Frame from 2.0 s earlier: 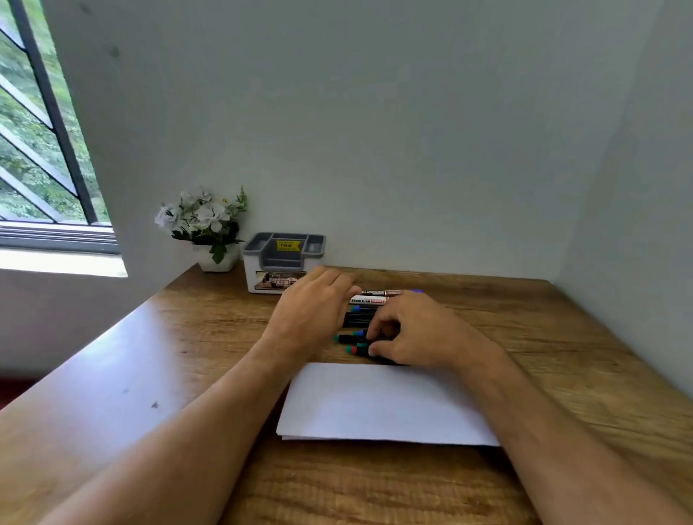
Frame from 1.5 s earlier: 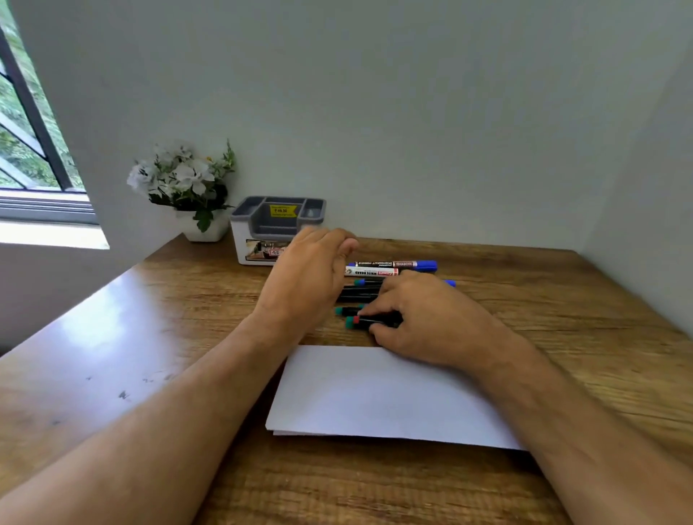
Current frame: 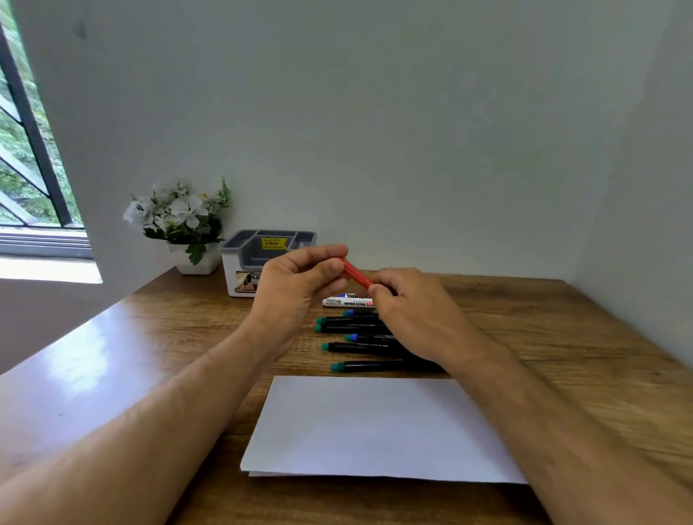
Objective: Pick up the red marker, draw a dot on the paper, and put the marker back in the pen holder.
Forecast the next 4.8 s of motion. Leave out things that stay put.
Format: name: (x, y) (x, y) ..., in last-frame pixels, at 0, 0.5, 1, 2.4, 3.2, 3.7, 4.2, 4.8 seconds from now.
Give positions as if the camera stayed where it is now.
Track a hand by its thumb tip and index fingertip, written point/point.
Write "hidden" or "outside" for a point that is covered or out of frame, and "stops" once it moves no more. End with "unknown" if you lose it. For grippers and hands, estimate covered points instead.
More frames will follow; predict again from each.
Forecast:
red marker: (369, 285) (365, 269) (380, 313) (342, 342) (339, 342) stops
red marker cap: (355, 273) (348, 252) (314, 256) (277, 338) hidden hidden hidden hidden
left hand: (338, 262)/(345, 249) (336, 246)/(349, 232) (299, 237)/(314, 233) (268, 384)/(289, 370) (268, 393)/(275, 369) stops
right hand: (371, 282)/(366, 305) (364, 257)/(352, 296) (364, 289)/(349, 289) (293, 365)/(300, 368) (288, 368)/(306, 371) (282, 374)/(302, 373) (283, 371)/(307, 372) (286, 370)/(307, 369)

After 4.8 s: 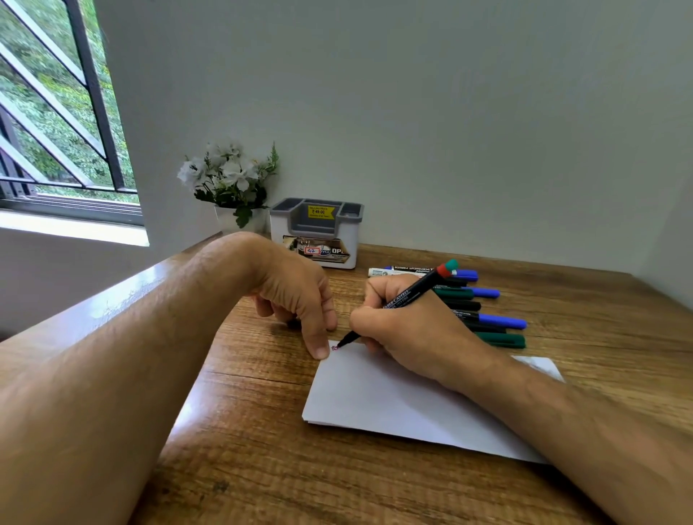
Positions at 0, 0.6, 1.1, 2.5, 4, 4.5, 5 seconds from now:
red marker: (402, 299) (402, 302) (401, 303) (450, 244) (416, 252) (403, 264) (348, 207)
red marker cap: hidden hidden hidden (365, 229) (385, 240) (372, 248) (323, 174)
left hand: (318, 353)/(323, 332) (319, 352)/(323, 332) (318, 352)/(325, 330) (350, 221)/(361, 220) (373, 236)/(384, 232) (399, 253)/(390, 243) (343, 189)/(294, 139)
right hand: (349, 321)/(366, 327) (345, 320)/(363, 327) (346, 321)/(361, 329) (432, 235)/(438, 249) (421, 252)/(415, 252) (415, 264)/(413, 271) (404, 274)/(411, 271)

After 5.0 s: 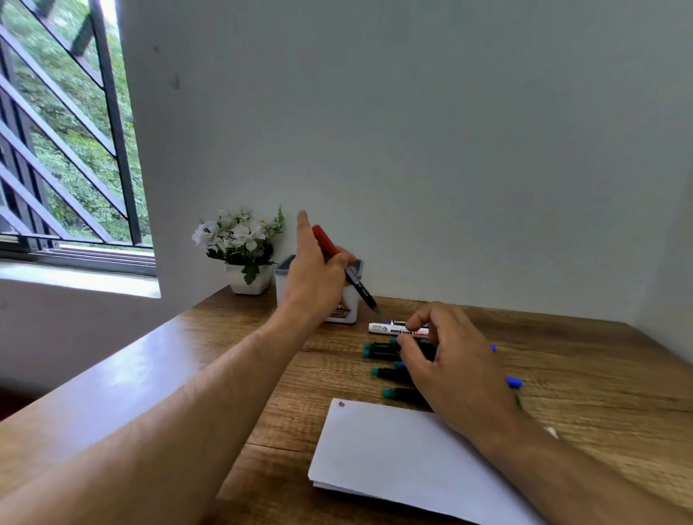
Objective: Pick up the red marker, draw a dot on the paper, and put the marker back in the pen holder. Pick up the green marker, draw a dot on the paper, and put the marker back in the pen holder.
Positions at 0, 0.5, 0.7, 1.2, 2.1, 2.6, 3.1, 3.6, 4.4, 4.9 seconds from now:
red marker: (349, 271) (296, 193) (307, 208) (304, 223) (298, 251) stops
green marker: (406, 395) (406, 395) (406, 395) (406, 395) (406, 395) (399, 394) (449, 342) (438, 310) (424, 323) (428, 322)
red marker cap: (325, 241) (296, 184) (307, 202) (304, 216) (299, 243) stops
green marker cap: hidden hidden hidden hidden hidden hidden (470, 394) (408, 312) (414, 311) (408, 289)
left hand: (344, 252)/(299, 209) (290, 217)/(299, 162) (295, 229)/(313, 184) (304, 239)/(300, 218) (381, 273)/(380, 278) (365, 322)/(372, 316) (377, 302)/(391, 299) (386, 308)/(401, 305) (395, 305)/(409, 284) (388, 276)/(410, 266)
right hand: (401, 335)/(408, 334) (393, 339)/(402, 339) (393, 339)/(403, 342) (391, 342)/(401, 347) (415, 355)/(407, 360) (409, 388)/(410, 386) (427, 313)/(438, 321) (465, 300)/(484, 310) (425, 321)/(413, 339) (417, 294)/(405, 331)

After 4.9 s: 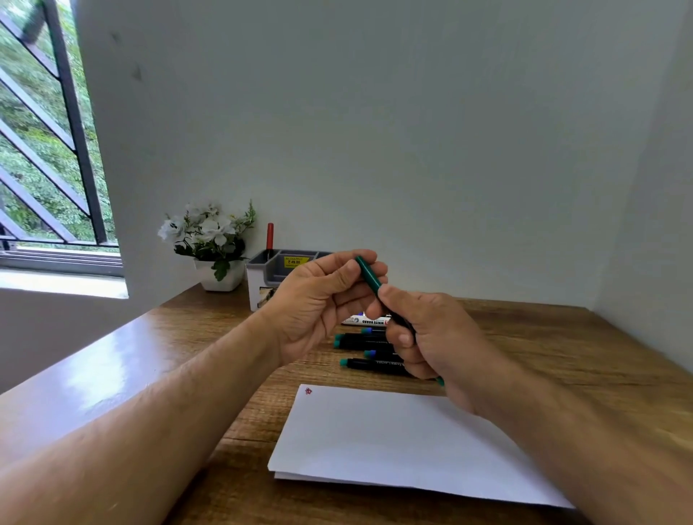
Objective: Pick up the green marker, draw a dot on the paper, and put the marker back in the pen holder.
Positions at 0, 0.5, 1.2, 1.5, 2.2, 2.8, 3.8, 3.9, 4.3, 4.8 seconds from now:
green marker: (394, 308) (396, 341) (403, 331) (387, 353) (375, 352) stops
green marker cap: (368, 274) (342, 268) hidden hidden (307, 360) stops
left hand: (354, 264)/(376, 254) (329, 253)/(344, 249) (329, 326)/(321, 344) (303, 389)/(317, 376) (302, 408)/(315, 383) stops
right hand: (382, 281)/(370, 317) (380, 316)/(359, 322) (351, 305)/(343, 338) (334, 364)/(325, 365) (326, 384)/(330, 382) (326, 377)/(340, 384) (325, 379)/(348, 383) (329, 378)/(347, 383) (328, 377)/(346, 382) (325, 377)/(341, 385)

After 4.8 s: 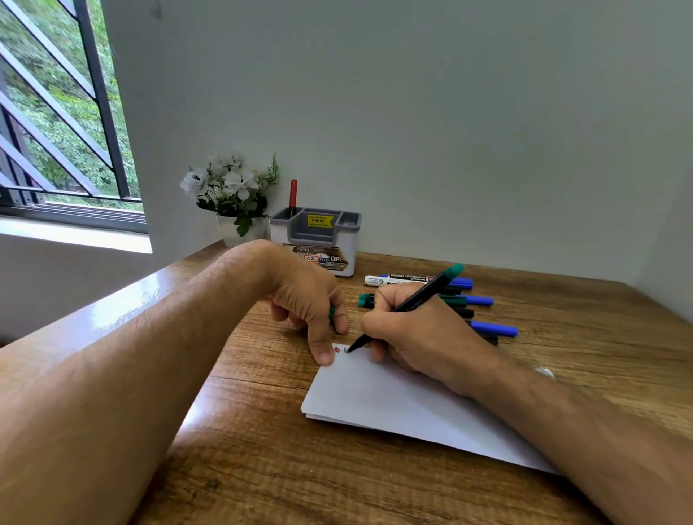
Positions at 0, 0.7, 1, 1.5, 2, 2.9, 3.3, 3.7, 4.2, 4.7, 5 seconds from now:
green marker: (408, 305) (408, 306) (412, 303) (450, 270) (451, 256) (437, 256) (426, 254) (418, 251) (405, 260) (410, 257) (394, 256)
green marker cap: (331, 314) (332, 314) (331, 313) (334, 289) (357, 249) (366, 240) (369, 241) (373, 236) (378, 246) (382, 241) (370, 239)
left hand: (325, 357)/(340, 337) (326, 356)/(341, 336) (325, 356)/(342, 336) (342, 297)/(365, 306) (360, 244)/(378, 229) (354, 234)/(368, 227) (358, 233)/(374, 228) (356, 230)/(362, 220) (364, 240)/(375, 234) (373, 238)/(386, 227) (400, 242)/(386, 225)
right hand: (356, 329)/(371, 339) (355, 326)/(367, 340) (359, 322)/(369, 333) (389, 274)/(405, 286) (443, 244)/(418, 242) (432, 247)/(439, 261) (421, 249)/(424, 256) (429, 252)/(418, 243) (414, 258)/(416, 268) (422, 259)/(432, 269) (407, 255)/(409, 264)

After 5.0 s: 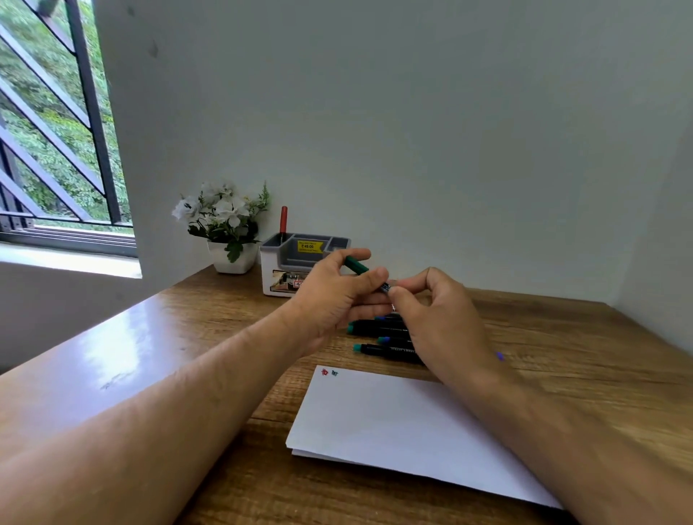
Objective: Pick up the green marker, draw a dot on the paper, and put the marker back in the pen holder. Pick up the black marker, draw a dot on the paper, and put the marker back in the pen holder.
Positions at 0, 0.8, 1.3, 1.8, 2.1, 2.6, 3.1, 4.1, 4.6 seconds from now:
green marker: (381, 284) (338, 256) (326, 189) (341, 219) (345, 221) (342, 226) (344, 228) (349, 233) (349, 233)
black marker: (393, 353) (393, 353) (393, 353) (393, 353) (393, 353) (393, 353) (393, 353) (401, 356) (422, 317)
green marker cap: (357, 267) (321, 218) (312, 159) (341, 201) (347, 213) (342, 220) (345, 222) (352, 226) (352, 226)
left hand: (386, 270)/(373, 252) (335, 236)/(338, 217) (325, 179)/(319, 163) (346, 217)/(331, 207) (351, 232)/(337, 225) (355, 237)/(344, 233) (360, 208)/(355, 212) (381, 300)/(380, 301) (377, 259)/(380, 256)
right hand: (394, 283)/(395, 292) (378, 301)/(408, 326) (376, 302)/(408, 331) (380, 300)/(414, 334) (382, 300)/(413, 335) (382, 298)/(416, 335) (402, 299)/(429, 332) (401, 353)/(414, 350) (412, 319)/(425, 332)

